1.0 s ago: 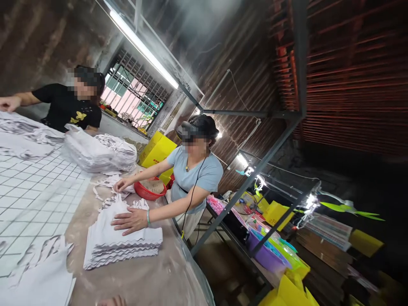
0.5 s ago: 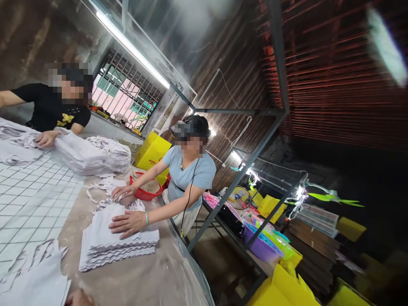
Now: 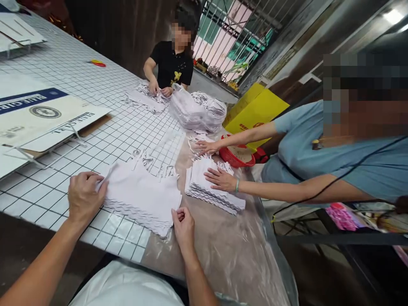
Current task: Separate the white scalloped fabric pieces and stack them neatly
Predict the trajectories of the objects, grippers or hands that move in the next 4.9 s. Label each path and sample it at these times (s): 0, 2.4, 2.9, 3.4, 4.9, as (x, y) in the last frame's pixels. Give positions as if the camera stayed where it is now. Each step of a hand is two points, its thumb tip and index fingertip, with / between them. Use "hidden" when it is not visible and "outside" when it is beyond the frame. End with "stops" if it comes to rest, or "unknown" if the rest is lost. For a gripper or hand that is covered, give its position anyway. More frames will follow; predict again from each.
white scalloped fabric piece: (140, 192) (149, 231) (246, 130) (239, 148) (220, 185)
right hand: (175, 209)/(178, 215) (209, 225)/(206, 231) (281, 148)/(277, 147) (260, 155)/(258, 153) (235, 184)/(239, 180)

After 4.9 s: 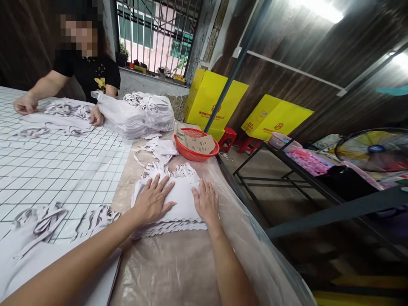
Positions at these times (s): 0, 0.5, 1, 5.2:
white scalloped fabric piece: (177, 200) (167, 201) (167, 201) hidden
white scalloped fabric piece: (45, 263) (45, 263) (38, 280) (174, 197)
left hand: (173, 203)/(173, 184) (61, 215)/(65, 205) outside (123, 205)/(125, 187)
right hand: (194, 189)/(199, 181) (156, 238)/(161, 241) (79, 304)/outside (177, 182)/(182, 170)

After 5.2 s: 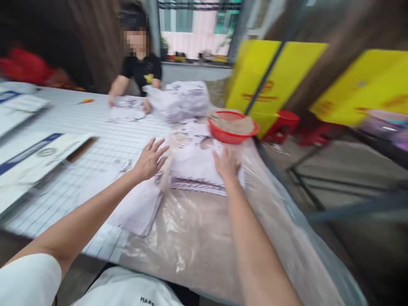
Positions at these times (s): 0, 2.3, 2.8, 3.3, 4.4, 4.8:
white scalloped fabric piece: (127, 206) (107, 219) (134, 173) (199, 126) (200, 163) (202, 166)
left hand: (163, 159)/(165, 150) (62, 239)/(64, 238) unknown
right hand: (204, 151)/(210, 143) (147, 235)/(160, 244) (205, 157)/(210, 165) (229, 123)/(229, 122) (237, 171)/(243, 179) (212, 151)/(215, 144)

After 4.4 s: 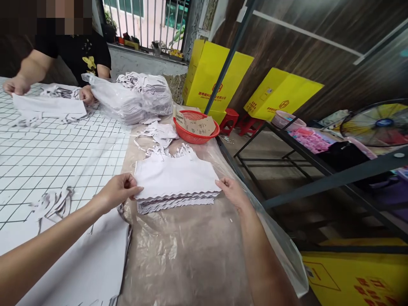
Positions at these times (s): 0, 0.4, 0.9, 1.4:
left hand: (146, 189)/(132, 190) (172, 169)/(167, 157) (177, 172)/(173, 160) (166, 163)/(163, 154)
right hand: (214, 178)/(219, 185) (187, 159)/(188, 150) (188, 160)/(187, 153) (197, 159)/(195, 154)

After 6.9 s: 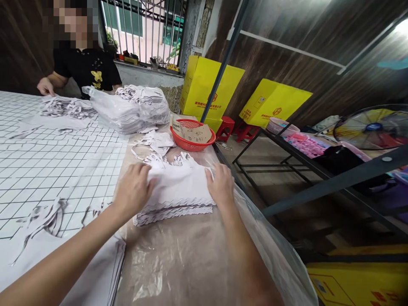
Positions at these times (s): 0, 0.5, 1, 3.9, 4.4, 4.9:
white scalloped fabric piece: (178, 184) (179, 187) (171, 188) stops
left hand: (154, 177)/(151, 171) (171, 181)/(165, 166) (155, 168)/(153, 159) (150, 178)/(146, 189) (151, 179)/(152, 185) unknown
right hand: (205, 171)/(208, 165) (182, 174)/(182, 162) (197, 165)/(195, 158) (141, 211)/(151, 181) (141, 207)/(150, 179) (146, 206)/(151, 182)

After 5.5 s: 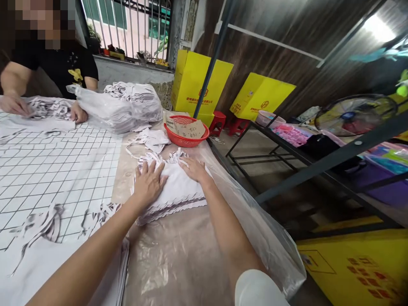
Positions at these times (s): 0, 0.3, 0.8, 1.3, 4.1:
white scalloped fabric piece: (57, 268) (57, 268) (57, 268) (57, 268) (165, 123)
left hand: (165, 174)/(162, 162) (165, 176)/(161, 164) (133, 182)/(130, 166) outside (126, 120)/(127, 117)
right hand: (180, 161)/(180, 156) (181, 163)/(181, 157) (174, 183)/(177, 172) (107, 304)/(111, 285) (202, 122)/(206, 120)

